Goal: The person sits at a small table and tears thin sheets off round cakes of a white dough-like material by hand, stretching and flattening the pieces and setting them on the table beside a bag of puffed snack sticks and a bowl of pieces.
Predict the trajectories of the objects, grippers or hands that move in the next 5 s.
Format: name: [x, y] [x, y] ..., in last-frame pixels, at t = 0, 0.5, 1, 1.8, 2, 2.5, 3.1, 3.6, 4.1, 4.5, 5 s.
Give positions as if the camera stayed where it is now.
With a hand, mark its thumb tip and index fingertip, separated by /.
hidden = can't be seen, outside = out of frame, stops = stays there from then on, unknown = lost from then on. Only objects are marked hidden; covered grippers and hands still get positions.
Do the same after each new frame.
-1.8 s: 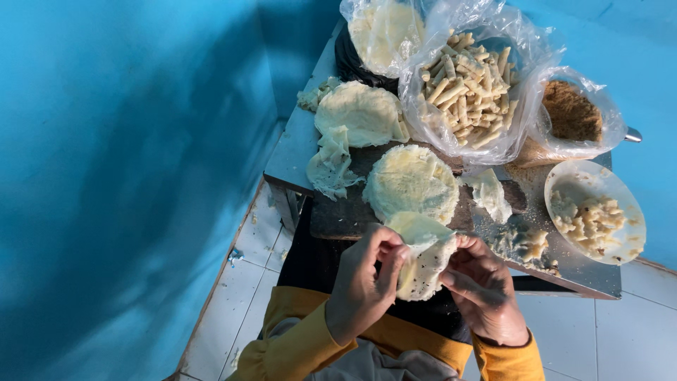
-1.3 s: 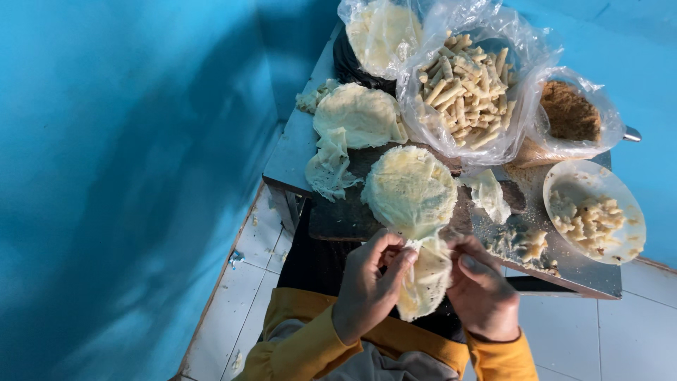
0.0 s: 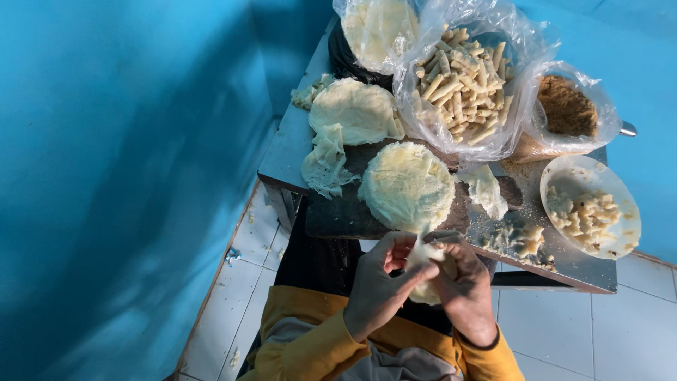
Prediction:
thin yellowish round dough sheet: [429, 277] [425, 273] [423, 272] [463, 256] [487, 255] [435, 217] [413, 188] [414, 188] [410, 162] stops
thin white dough sheet: [421, 262] [406, 254] [399, 257] [358, 243] [343, 240] [368, 219] [374, 168] [374, 173] [427, 219] [438, 227] [463, 145]
left hand: [422, 263]/[417, 246] [404, 251]/[411, 249] [407, 247]/[410, 246] [333, 227]/[345, 225] [345, 219]/[354, 209] [400, 216]/[399, 211] [388, 166]/[382, 162] [384, 183]/[386, 181] [416, 213]/[428, 179] [428, 218]/[428, 192] [437, 142]/[438, 139]
right hand: [426, 268]/[431, 251] [433, 263]/[436, 248] [439, 265]/[442, 247] [494, 243]/[493, 231] [501, 242]/[502, 234] [461, 203]/[458, 194] [429, 176]/[432, 152] [432, 191]/[450, 152] [451, 207]/[452, 191] [470, 206]/[467, 195] [486, 156]/[487, 149]

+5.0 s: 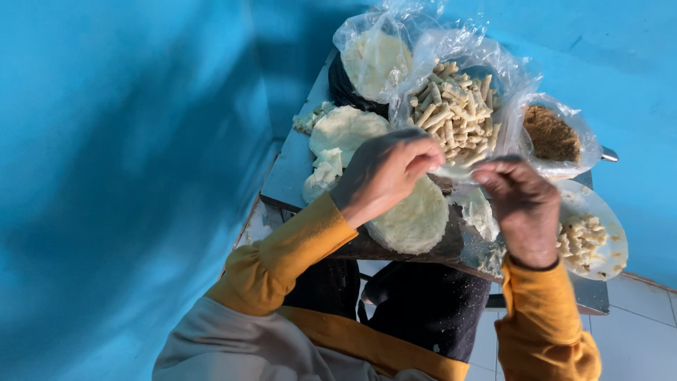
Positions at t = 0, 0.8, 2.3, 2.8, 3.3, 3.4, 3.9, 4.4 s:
thin white dough sheet: [453, 171] [439, 250] [396, 206] [392, 207] [407, 207] stops
pale round layered dough sheet: [349, 131] [349, 131] [349, 131] [356, 136] [398, 131] [421, 190] [417, 255] [418, 270]
left hand: [431, 167]/[432, 164] [439, 225]/[447, 216] [386, 206]/[385, 191] [331, 122]/[319, 116] [380, 128]/[379, 119] [397, 175]/[395, 161] [400, 240]/[410, 247] [403, 254]/[405, 252]
right hand: [477, 180]/[477, 174] [473, 206]/[431, 194] [401, 217]/[404, 186] [397, 224]/[395, 189] [453, 199]/[448, 150] [446, 184]/[444, 157] [435, 223]/[439, 200] [428, 252]/[427, 242]

